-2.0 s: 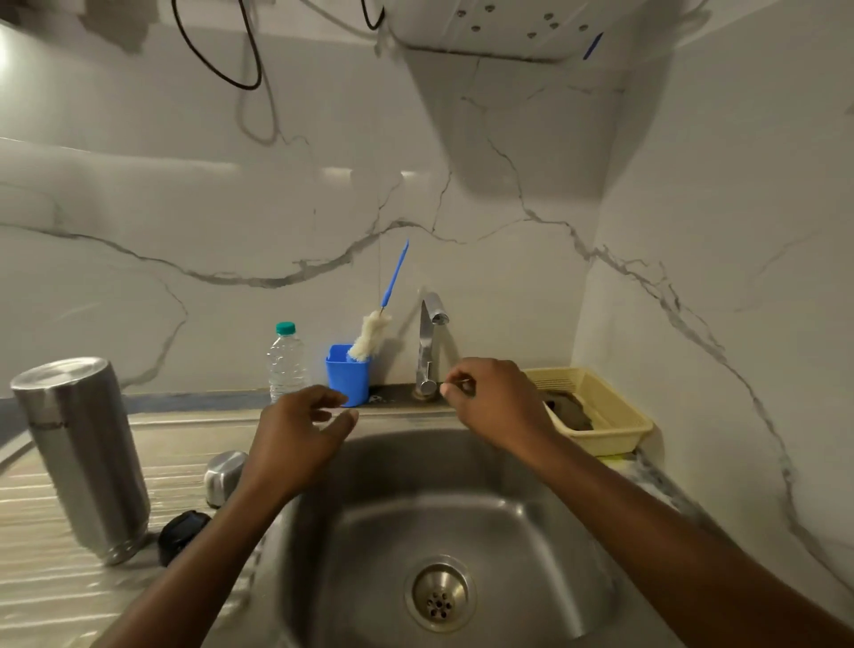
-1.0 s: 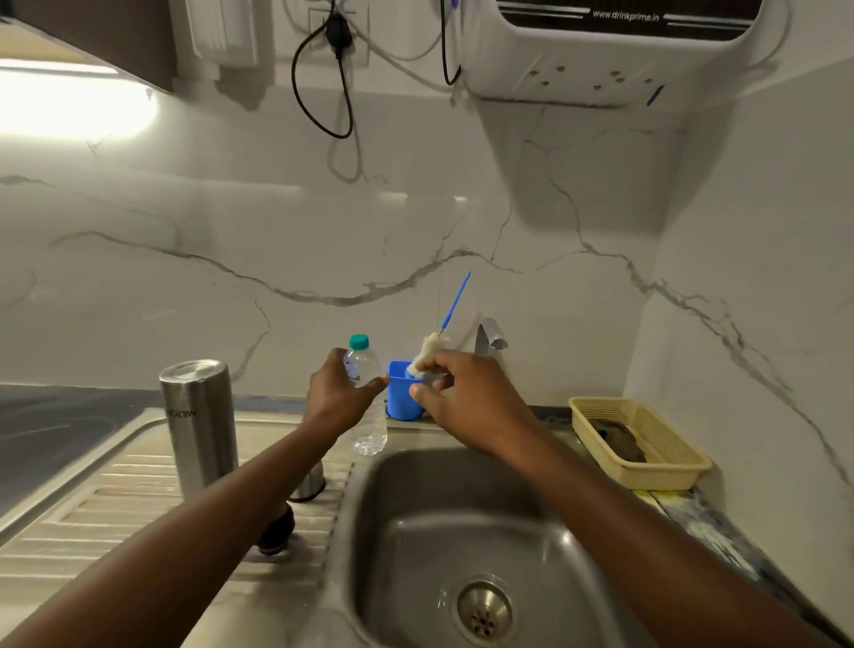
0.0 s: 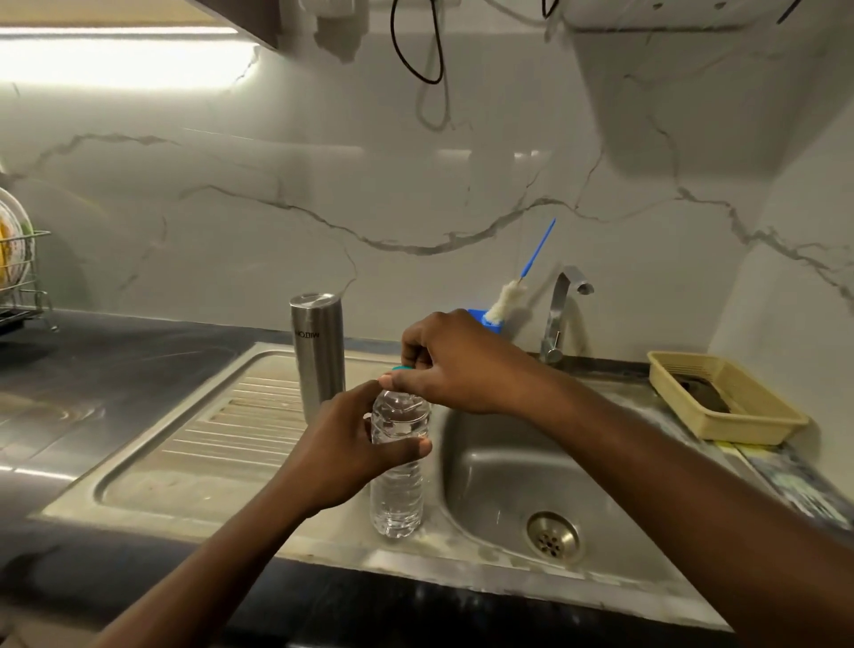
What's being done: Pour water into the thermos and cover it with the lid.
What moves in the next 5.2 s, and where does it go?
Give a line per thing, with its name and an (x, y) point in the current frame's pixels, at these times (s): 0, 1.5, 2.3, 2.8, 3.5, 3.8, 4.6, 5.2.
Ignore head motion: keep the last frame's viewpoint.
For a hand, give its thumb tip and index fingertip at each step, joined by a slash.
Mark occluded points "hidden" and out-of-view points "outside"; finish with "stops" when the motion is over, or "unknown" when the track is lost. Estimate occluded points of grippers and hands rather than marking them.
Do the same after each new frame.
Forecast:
clear plastic water bottle: (399, 461) (397, 459) (397, 456) (400, 462) (533, 384) (571, 350) (616, 288) (623, 278)
teal bottle cap: (400, 369) (447, 513) (437, 539) stops
steel thermos body: (320, 361) (320, 361) (320, 361) (318, 367) (364, 344) (435, 385) (471, 415) (481, 418)
left hand: (430, 442)/(414, 388) (408, 446)/(395, 403) (304, 390)/(346, 361) (279, 363)/(332, 353) (366, 383)/(350, 313) (443, 425)/(424, 361) (485, 445)/(463, 377) (497, 446)/(471, 379)
right hand: (380, 378)/(413, 375) (442, 527)/(452, 508) (367, 476)/(403, 397) (368, 453)/(396, 403) (499, 379)/(522, 332) (542, 362)/(545, 298) (615, 318)/(552, 269) (625, 300)/(557, 267)

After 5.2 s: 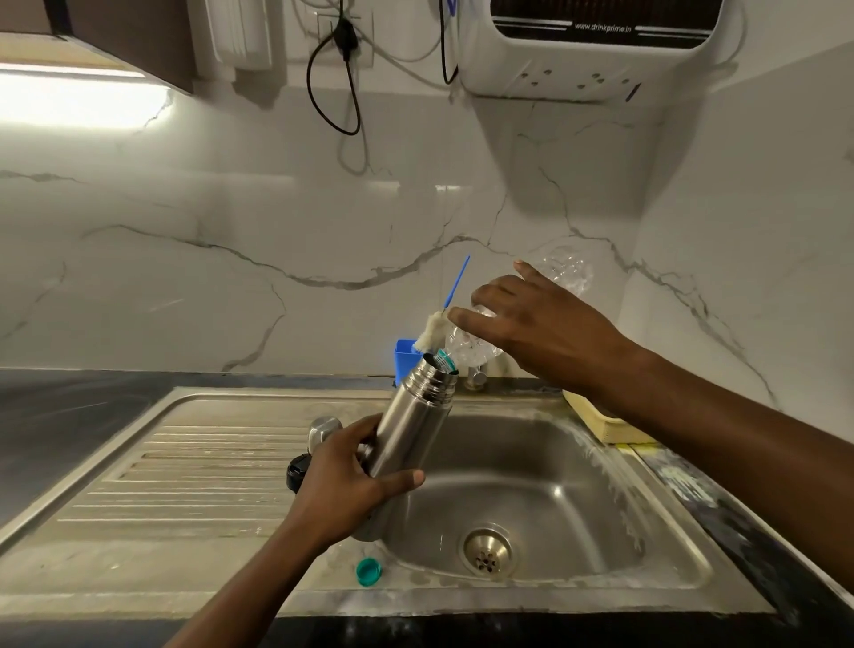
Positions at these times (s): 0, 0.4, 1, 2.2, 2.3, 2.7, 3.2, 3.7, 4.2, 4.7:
clear plastic water bottle: (514, 313) (511, 304) (516, 295) (529, 290) (530, 289) (529, 288) (527, 284) (525, 279) (521, 273) (524, 270)
steel thermos body: (403, 446) (406, 445) (417, 437) (439, 423) (441, 422) (445, 418) stops
left hand: (418, 471)/(394, 409) (422, 472)/(397, 408) (436, 463)/(410, 403) (455, 452)/(430, 400) (457, 452)/(431, 398) (460, 447)/(435, 395) stops
right hand: (521, 330)/(462, 304) (511, 329)/(459, 299) (513, 324)/(464, 295) (532, 314)/(485, 290) (532, 314)/(487, 291) (530, 317)/(486, 291) (531, 314)/(487, 289) (528, 308)/(483, 286) stops

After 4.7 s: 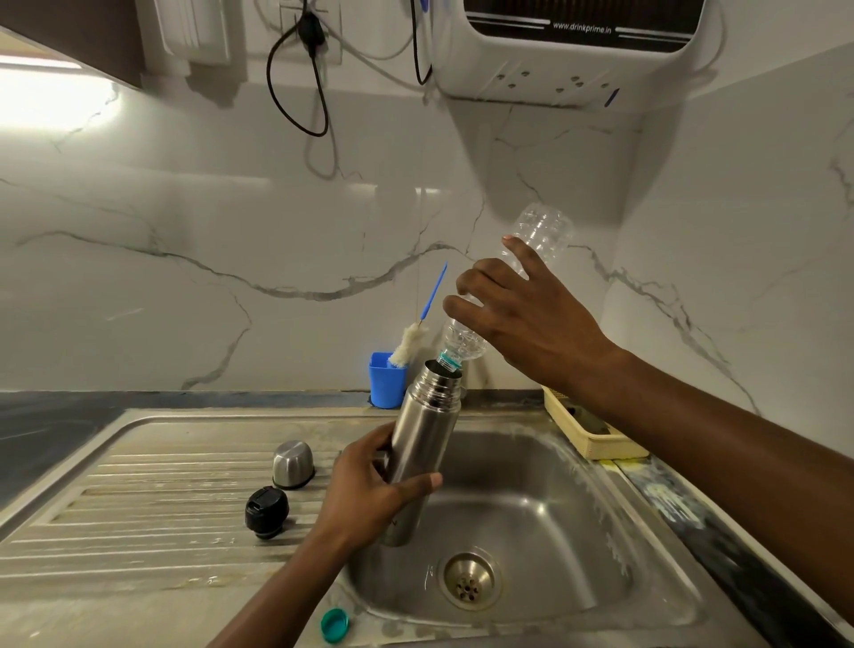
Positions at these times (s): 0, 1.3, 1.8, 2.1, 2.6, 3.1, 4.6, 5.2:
clear plastic water bottle: (503, 285) (229, 549) (211, 563) (192, 582) (164, 602) (104, 589) (205, 559) (203, 560)
teal bottle cap: (335, 625) (335, 625) (335, 625) (335, 625) (335, 625) (335, 625) (323, 451) (327, 458)
steel thermos body: (419, 452) (153, 515) (151, 514) stops
left hand: (438, 476)/(411, 425) (191, 545)/(161, 484) (184, 542)/(156, 484) (186, 536)/(97, 471) (310, 501)/(275, 454) (277, 477)/(239, 424) (352, 509)/(325, 439) (353, 514)/(340, 450)
right hand: (505, 328)/(459, 296) (293, 499)/(339, 432) (286, 502)/(336, 434) (279, 511)/(330, 442) (278, 520)/(316, 449) (297, 611)/(338, 559) (312, 470)/(354, 449) (314, 461)/(370, 463)

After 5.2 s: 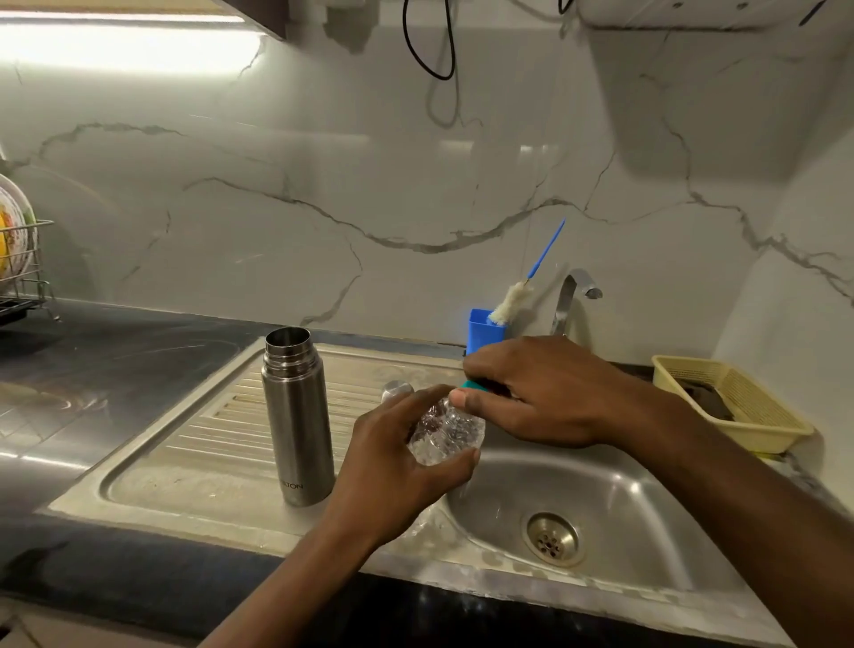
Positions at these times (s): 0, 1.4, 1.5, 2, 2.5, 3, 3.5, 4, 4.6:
clear plastic water bottle: (444, 432) (431, 322) (428, 325) (427, 330) (390, 344) stops
teal bottle cap: (474, 386) (448, 274) (444, 280) (441, 288) (426, 287) (426, 287) hidden hidden hidden
steel thermos body: (299, 418) (299, 418) (299, 418) (299, 418) (299, 418) (299, 418) (299, 419) (334, 416) (373, 427)
black thermos stopper: (380, 437) (380, 437) (380, 437) (380, 437) (380, 437) (380, 410) (347, 313) (351, 318) (390, 337)
left hand: (476, 447)/(466, 387) (421, 407)/(406, 377) (417, 414)/(406, 384) (416, 424)/(406, 396) (379, 443)/(377, 422) (313, 426)/(268, 407) (336, 401)/(294, 361) (382, 398)/(345, 351) (422, 407)/(387, 355)
right hand: (450, 392)/(499, 402) (422, 340)/(450, 322) (421, 343)/(449, 325) (421, 364)/(454, 335) (365, 428)/(365, 386) (363, 431)/(361, 394) (347, 332)/(335, 287) (364, 340)/(325, 303) (370, 356)/(382, 336)

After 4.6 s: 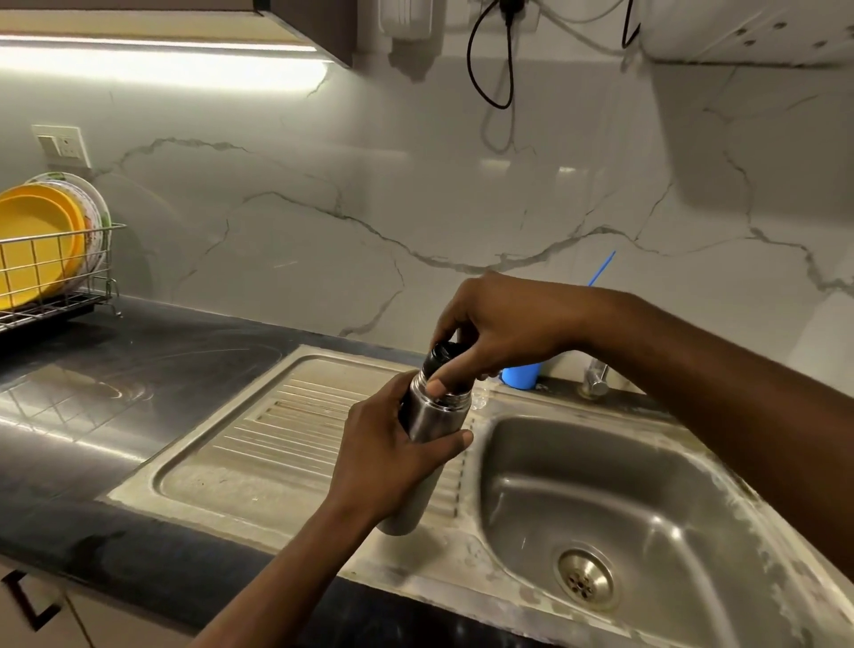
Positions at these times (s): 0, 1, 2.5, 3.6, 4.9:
steel thermos body: (420, 449) (417, 452) (387, 452) (374, 452) (401, 453)
black thermos stopper: (448, 363) (445, 371) (407, 362) (397, 366) hidden
steel thermos cup lid: (436, 420) (436, 420) (436, 420) (448, 312) (435, 384)
left hand: (472, 434)/(438, 378) (468, 440)/(431, 379) (440, 430)/(404, 380) (423, 438)/(392, 378) (457, 446)/(428, 382)
right hand: (429, 380)/(437, 360) (461, 391)/(417, 354) (387, 353)/(407, 357) (450, 319)/(430, 285) (400, 364)/(457, 376)

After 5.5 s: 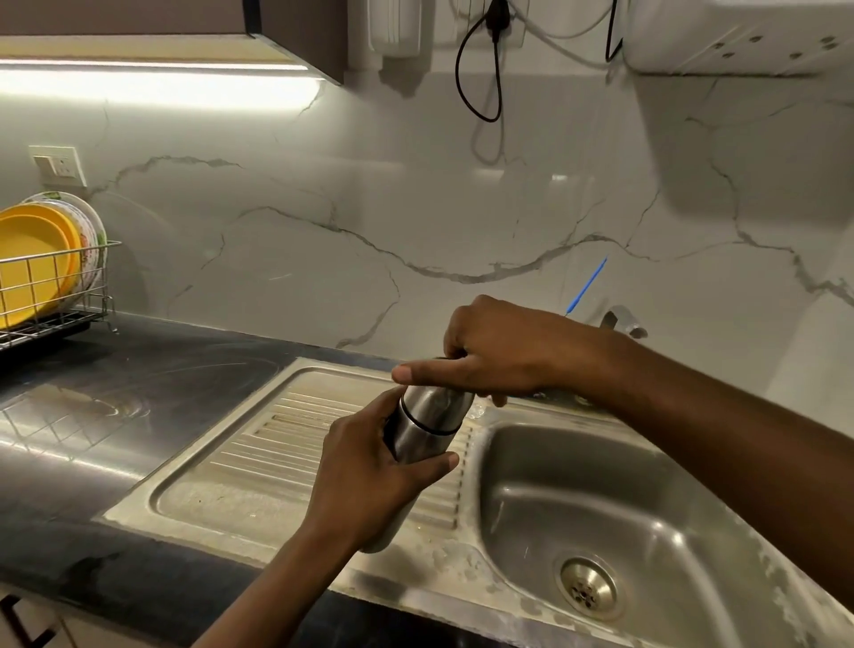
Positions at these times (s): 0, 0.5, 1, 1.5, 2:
steel thermos body: (402, 468) (408, 462) (408, 468) (415, 405) (432, 356)
steel thermos cup lid: (436, 402) (436, 402) (440, 397) (412, 323) (434, 297)
left hand: (460, 461)/(426, 392) (457, 461)/(432, 400) (458, 463)/(436, 404) (446, 375)/(415, 343) (456, 334)/(431, 314)
right hand: (403, 374)/(460, 383) (406, 392)/(446, 375) (421, 415)/(444, 377) (458, 342)/(462, 327) (503, 357)/(509, 368)

